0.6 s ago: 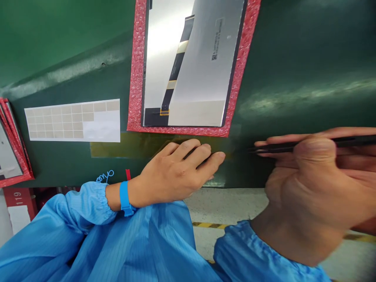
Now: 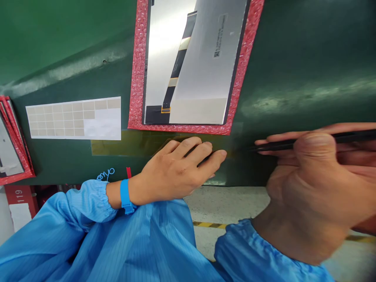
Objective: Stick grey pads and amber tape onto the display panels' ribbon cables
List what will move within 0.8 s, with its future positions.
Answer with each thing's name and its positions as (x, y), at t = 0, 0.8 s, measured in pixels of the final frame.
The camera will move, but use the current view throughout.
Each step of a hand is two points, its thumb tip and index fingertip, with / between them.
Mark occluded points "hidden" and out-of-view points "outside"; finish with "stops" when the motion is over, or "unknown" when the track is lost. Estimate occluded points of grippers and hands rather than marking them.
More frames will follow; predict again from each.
right hand: (309, 132)/(306, 141) (292, 136)/(302, 139)

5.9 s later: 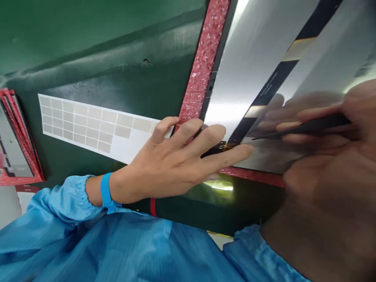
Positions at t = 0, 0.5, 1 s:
white sheet of grey pads: (99, 130) (92, 138) (108, 146)
left hand: (218, 173)/(242, 149) (149, 167)/(156, 141) (130, 156)/(128, 129)

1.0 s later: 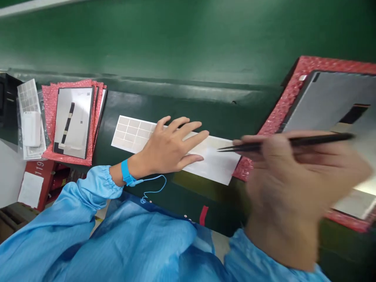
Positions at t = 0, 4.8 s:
left hand: (199, 160)/(201, 136) (303, 201)/(312, 173)

